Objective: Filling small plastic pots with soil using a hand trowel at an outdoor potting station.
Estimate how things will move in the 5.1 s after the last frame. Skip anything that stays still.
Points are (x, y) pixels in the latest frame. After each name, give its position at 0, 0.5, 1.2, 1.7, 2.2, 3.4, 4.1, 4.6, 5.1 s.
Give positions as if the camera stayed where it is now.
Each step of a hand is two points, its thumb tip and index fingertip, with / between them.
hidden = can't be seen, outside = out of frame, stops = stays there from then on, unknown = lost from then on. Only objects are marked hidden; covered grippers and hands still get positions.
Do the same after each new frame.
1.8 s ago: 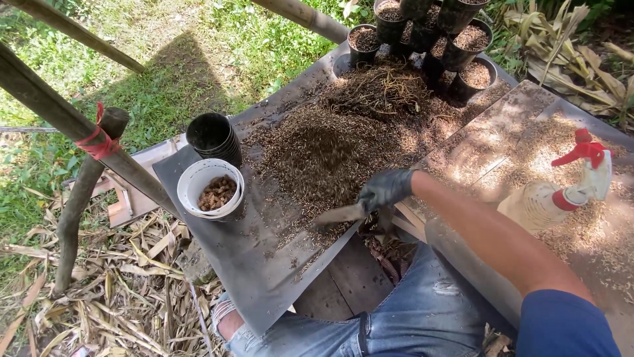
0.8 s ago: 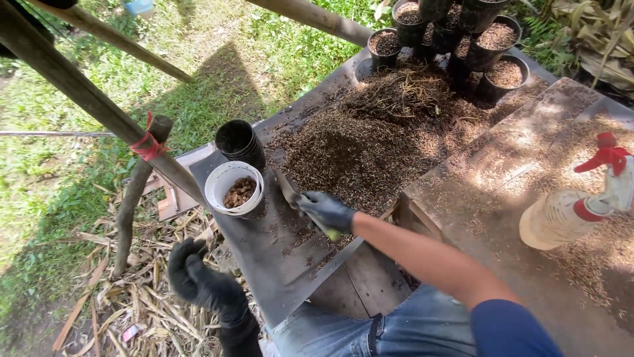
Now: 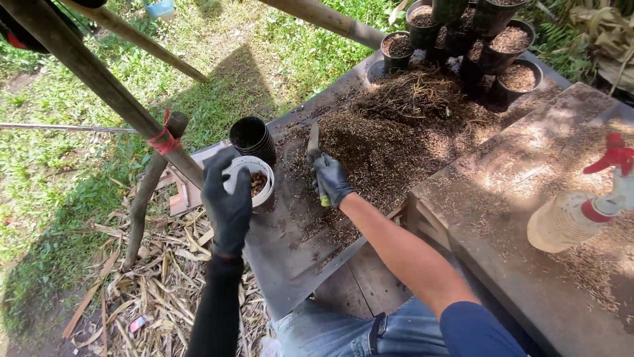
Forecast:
metal hand trowel with gray and green handle: (316, 159) (373, 152) (386, 166) stops
small black plastic pot: (249, 134) (249, 134) (253, 129) (249, 128) (248, 127) (251, 131) (252, 116) (300, 147) (313, 206)
left hand: (245, 168)/(231, 155) (268, 147)/(229, 122) (274, 132)/(230, 113) (269, 130)/(232, 114) (266, 134)/(231, 111) (266, 139)/(248, 121) (271, 119)/(243, 96) (321, 155)/(305, 127) (335, 216)/(300, 187)
right hand: (314, 160)/(313, 158) (378, 151)/(377, 160) (392, 178)/(380, 167) stops

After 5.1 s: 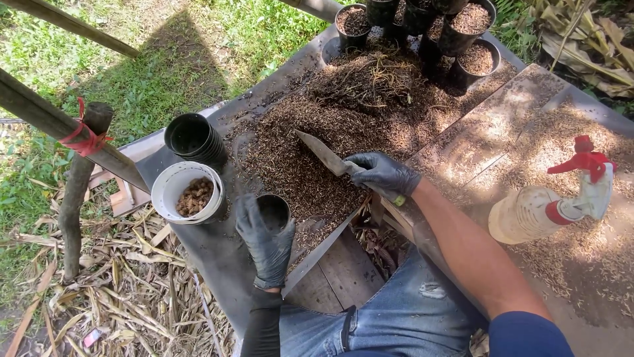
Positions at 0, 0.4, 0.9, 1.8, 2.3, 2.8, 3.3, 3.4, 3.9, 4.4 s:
metal hand trowel with gray and green handle: (346, 168) (346, 168) (345, 167) (345, 168) (344, 168) (344, 168) (343, 169) (344, 168) (357, 147) (344, 182)
small black plastic pot: (269, 214) (274, 214) (278, 194) (269, 198) (273, 197) (273, 196) (273, 198) (268, 198) (260, 200) (249, 207)
left hand: (294, 224)/(252, 197) (299, 225)/(246, 210) (299, 204)/(260, 187) (293, 202)/(244, 196) (297, 202)/(254, 196) (295, 203)/(242, 190) (294, 205)/(244, 191) (293, 204)/(242, 192) (283, 207)/(231, 199) (276, 208)/(226, 208)
right hand: (353, 180)/(342, 162) (352, 180)/(342, 163) (353, 182)/(342, 164) (353, 184)/(343, 165) (353, 183)/(342, 165) (353, 184)/(343, 166) (351, 183)/(344, 169) (352, 180)/(345, 168) (364, 159)/(353, 156) (355, 197)/(342, 182)

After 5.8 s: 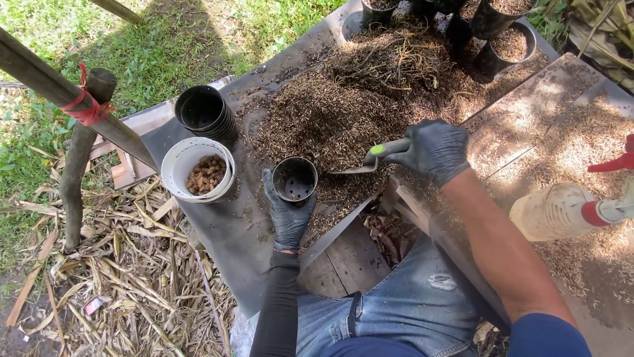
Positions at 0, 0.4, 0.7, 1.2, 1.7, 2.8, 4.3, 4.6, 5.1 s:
metal hand trowel with gray and green handle: (374, 159) (372, 152) (365, 154) (367, 150) (382, 130) (374, 132) (315, 155) (311, 163) (404, 129)
right hand: (392, 155)/(406, 143) (399, 113)/(409, 107) (365, 138)/(369, 139) (387, 123)/(374, 127) (402, 111)/(401, 104) (399, 113)/(388, 108) (308, 148)/(312, 138) (307, 152)/(310, 143) (415, 96)/(424, 95)

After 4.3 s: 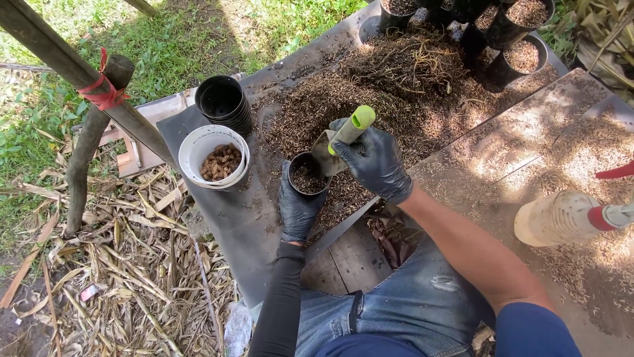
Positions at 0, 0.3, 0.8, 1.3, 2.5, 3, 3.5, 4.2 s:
metal hand trowel with gray and green handle: (334, 147) (330, 154) (420, 129) (418, 127) (422, 125) (397, 128) (360, 138) (369, 130)
right hand: (328, 140)/(332, 131) (328, 143)/(330, 135) (434, 97)/(441, 97) (431, 101)/(437, 106) (418, 116)/(421, 104) (391, 120)/(389, 109) (350, 134)/(349, 125) (356, 125)/(357, 116)

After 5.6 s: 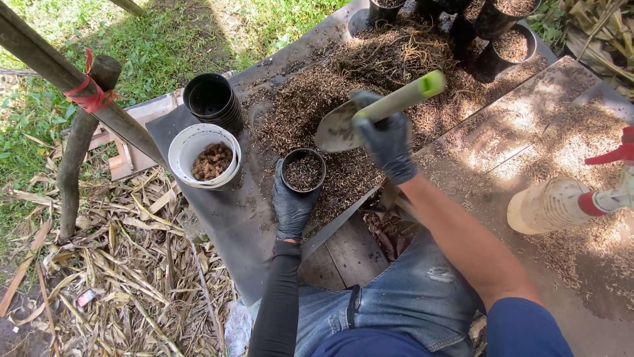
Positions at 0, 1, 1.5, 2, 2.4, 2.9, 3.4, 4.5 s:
metal hand trowel with gray and green handle: (363, 119) (402, 123) (379, 129) (356, 135) (353, 133) (351, 136) (339, 142) (394, 124)
right hand: (351, 115)/(353, 100) (399, 114)/(397, 104) (378, 120)/(376, 110) (353, 131)/(349, 120) (346, 128)/(346, 120) (337, 132)/(343, 122) (319, 144)/(323, 139) (388, 110)/(391, 111)

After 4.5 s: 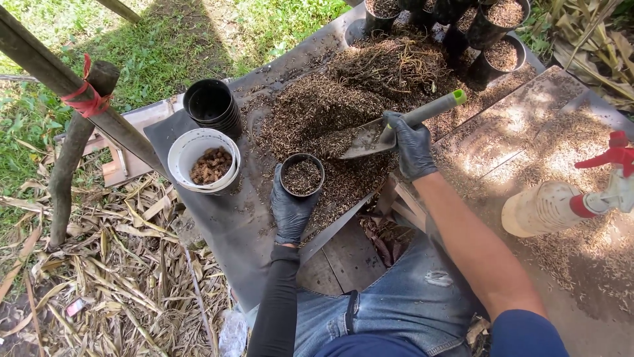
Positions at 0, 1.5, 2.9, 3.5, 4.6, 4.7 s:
metal hand trowel with gray and green handle: (389, 129) (329, 151) (385, 139) (369, 139) (367, 132) (373, 129)
right hand: (384, 115)/(387, 117) (315, 148)/(320, 135) (376, 122)/(383, 127) (367, 125)/(367, 122) (364, 120)/(365, 117) (368, 116)/(370, 113)

